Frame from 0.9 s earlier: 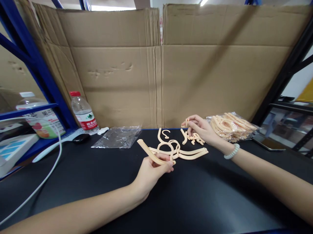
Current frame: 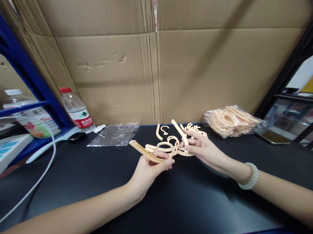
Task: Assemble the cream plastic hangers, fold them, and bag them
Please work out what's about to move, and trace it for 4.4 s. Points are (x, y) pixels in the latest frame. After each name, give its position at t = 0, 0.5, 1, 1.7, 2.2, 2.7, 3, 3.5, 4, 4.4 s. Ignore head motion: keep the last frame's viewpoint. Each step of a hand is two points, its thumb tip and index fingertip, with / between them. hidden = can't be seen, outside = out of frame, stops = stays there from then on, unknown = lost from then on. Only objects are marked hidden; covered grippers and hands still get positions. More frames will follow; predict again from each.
cream plastic hanger: (159, 155) (158, 159) (158, 163) (160, 163) (169, 161) (177, 155) (179, 156) (177, 158) stops
curved cream hanger arm: (181, 133) (186, 147) (186, 150) (188, 156) (187, 152) (195, 157) (197, 159) (190, 160) (193, 163) (193, 163)
left hand: (175, 162)/(171, 161) (177, 168)/(174, 166) (177, 170)/(175, 167) (176, 169)/(171, 166) (175, 162)/(167, 161) (152, 139)/(148, 141) (157, 149)/(155, 149) (164, 163)/(166, 150) (23, 148)/(33, 123) (136, 145)/(141, 141)
right hand: (184, 147)/(181, 132) (179, 159)/(175, 155) (179, 164)/(177, 161) (180, 169)/(178, 167) (186, 154)/(186, 148) (204, 155)/(206, 153) (205, 156)/(205, 156) (186, 159)/(182, 146) (189, 148)/(185, 145) (182, 136)/(182, 141)

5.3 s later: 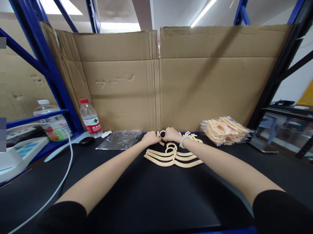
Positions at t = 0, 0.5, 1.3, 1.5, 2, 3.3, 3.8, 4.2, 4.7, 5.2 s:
cream plastic hanger hook: (163, 134) (171, 123) (184, 142) (180, 143) (179, 138) (176, 146) (176, 149) (177, 147) (177, 147) (176, 154)
curved cream hanger arm: (158, 136) (159, 138) (155, 142) (154, 143) (154, 145) (155, 158) (157, 159) (156, 156) (155, 156) (155, 162)
left hand: (159, 139)/(157, 138) (160, 139)/(156, 138) (163, 146)/(160, 146) (163, 149)/(159, 150) (165, 151)/(160, 151) (171, 164)/(168, 162) (172, 167)/(170, 164) (172, 165)/(169, 162) (172, 164)/(168, 160) (172, 166)/(169, 165)
right hand: (163, 138)/(165, 136) (170, 130)/(172, 131) (179, 139)/(180, 147) (178, 143)/(178, 148) (176, 150)/(180, 148) (173, 158)/(172, 159) (171, 161)/(174, 162) stops

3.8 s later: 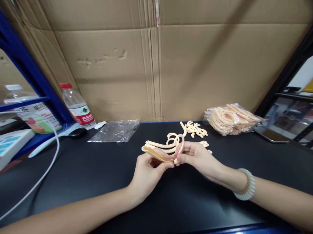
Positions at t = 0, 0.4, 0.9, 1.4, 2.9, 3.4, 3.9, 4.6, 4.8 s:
cream plastic hanger hook: (181, 143) (182, 140) (182, 141) (181, 149) (167, 142) (164, 140) (164, 142) (164, 149) (165, 152)
curved cream hanger arm: (157, 154) (155, 151) (154, 151) (154, 159) (150, 150) (149, 151) (152, 149) (155, 156) (155, 156)
curved cream hanger arm: (184, 129) (184, 129) (184, 129) (184, 129) (182, 131) (186, 128) (181, 131) (190, 139) (188, 141)
left hand: (176, 163)/(173, 160) (175, 161)/(171, 157) (174, 160)/(170, 155) (175, 163)/(171, 162) (174, 160)/(170, 159) (174, 156)/(169, 156) (177, 156)/(171, 157) (180, 164)/(177, 164) (180, 165)/(177, 165)
right hand: (174, 157)/(177, 157) (176, 155)/(177, 155) (176, 155)/(176, 155) (175, 157)/(178, 157) (184, 127)/(182, 128) (184, 127)/(182, 127) (192, 136)/(188, 134) (182, 156)/(180, 152) (181, 158)/(180, 156)

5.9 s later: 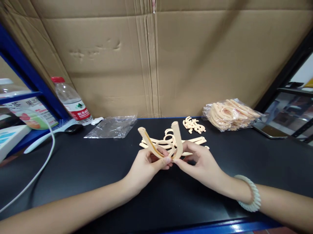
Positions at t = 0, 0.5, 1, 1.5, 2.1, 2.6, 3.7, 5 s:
cream plastic hanger: (173, 151) (173, 151) (173, 151) (173, 151) (169, 146) (170, 141) (164, 131) (168, 127)
cream plastic hanger hook: (166, 145) (179, 140) (174, 137) (178, 143) (173, 141) (175, 135) (164, 125) (170, 122)
curved cream hanger arm: (153, 148) (152, 151) (155, 156) (156, 157) (156, 155) (157, 149) (154, 137) (156, 132)
curved cream hanger arm: (179, 143) (192, 149) (188, 158) (186, 164) (179, 158) (188, 153) (175, 136) (179, 130)
cream plastic hanger: (173, 140) (173, 140) (173, 140) (173, 140) (170, 136) (170, 132) (165, 124) (168, 121)
cream plastic hanger: (172, 146) (172, 146) (172, 146) (172, 146) (169, 141) (170, 137) (164, 127) (168, 124)
pile of small cream hanger clips: (194, 125) (194, 125) (194, 125) (194, 125) (194, 125) (191, 120) (204, 123) (204, 123)
left hand: (174, 157)/(168, 156) (150, 147)/(145, 147) (147, 155)/(144, 158) (150, 157)/(152, 150) (161, 164)/(163, 140) (162, 157)/(163, 137) (160, 143)/(157, 128) (149, 141)/(153, 135)
right hand: (175, 158)/(176, 154) (193, 153)/(194, 148) (192, 163)/(197, 157) (191, 162)/(185, 151) (171, 158)/(174, 138) (181, 127)/(177, 125) (176, 134)/(175, 125) (181, 132)/(181, 134)

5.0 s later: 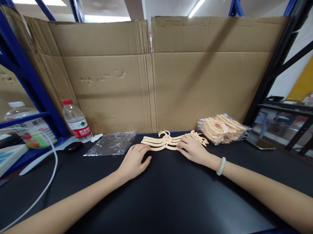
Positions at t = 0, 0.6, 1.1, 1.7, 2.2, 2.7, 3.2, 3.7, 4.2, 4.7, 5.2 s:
cream plastic hanger hook: (168, 138) (168, 138) (168, 138) (168, 138) (168, 138) (168, 138) (168, 138) (168, 139) (168, 129) (158, 124) (159, 128)
curved cream hanger arm: (175, 148) (175, 148) (175, 148) (175, 148) (175, 148) (175, 148) (175, 148) (179, 147) (180, 149) (172, 136) (175, 143)
cream hooked hanger end piece: hidden hidden hidden hidden hidden hidden hidden (202, 125) (202, 127) (199, 129) (197, 139)
right hand: (179, 147)/(179, 149) (180, 145)/(180, 147) (180, 146)/(179, 148) (181, 146)/(180, 149) (181, 146)/(181, 149) (202, 131)/(199, 132) (198, 139)/(197, 140) (200, 125)/(198, 126) (197, 126)/(193, 127) (193, 138)/(192, 135) (193, 141)/(196, 144)

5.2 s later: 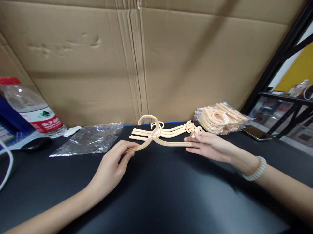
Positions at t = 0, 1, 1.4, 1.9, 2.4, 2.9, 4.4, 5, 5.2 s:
cream plastic hanger: (157, 135) (157, 135) (157, 135) (157, 135) (157, 135) (157, 135) (149, 120) (161, 134) (158, 132)
cream plastic hanger hook: (150, 120) (152, 133) (152, 122) (143, 118) (155, 129) (152, 144) (150, 148) stops
curved cream hanger arm: (137, 148) (138, 150) (138, 150) (132, 149) (139, 157) (136, 168) (133, 171) stops
curved cream hanger arm: (173, 144) (174, 148) (173, 146) (169, 136) (174, 155) (176, 159) stops
cream hooked hanger end piece: (197, 133) (196, 133) (199, 132) (202, 133) (199, 152) (203, 152) stops
left hand: (133, 151)/(138, 148) (133, 152)/(139, 150) (131, 152)/(139, 151) (129, 150)/(137, 149) (131, 158)/(139, 158) (132, 165)/(139, 164) (125, 141)/(129, 139) (131, 148)/(132, 151) (128, 147)/(127, 152)
right hand: (193, 136)/(195, 138) (191, 144)/(193, 143) (190, 143)/(195, 141) (199, 129)/(194, 129) (198, 150)/(200, 150) (207, 141)/(201, 145) (198, 120)/(196, 123) (199, 128)/(200, 124) (198, 128)/(198, 127)

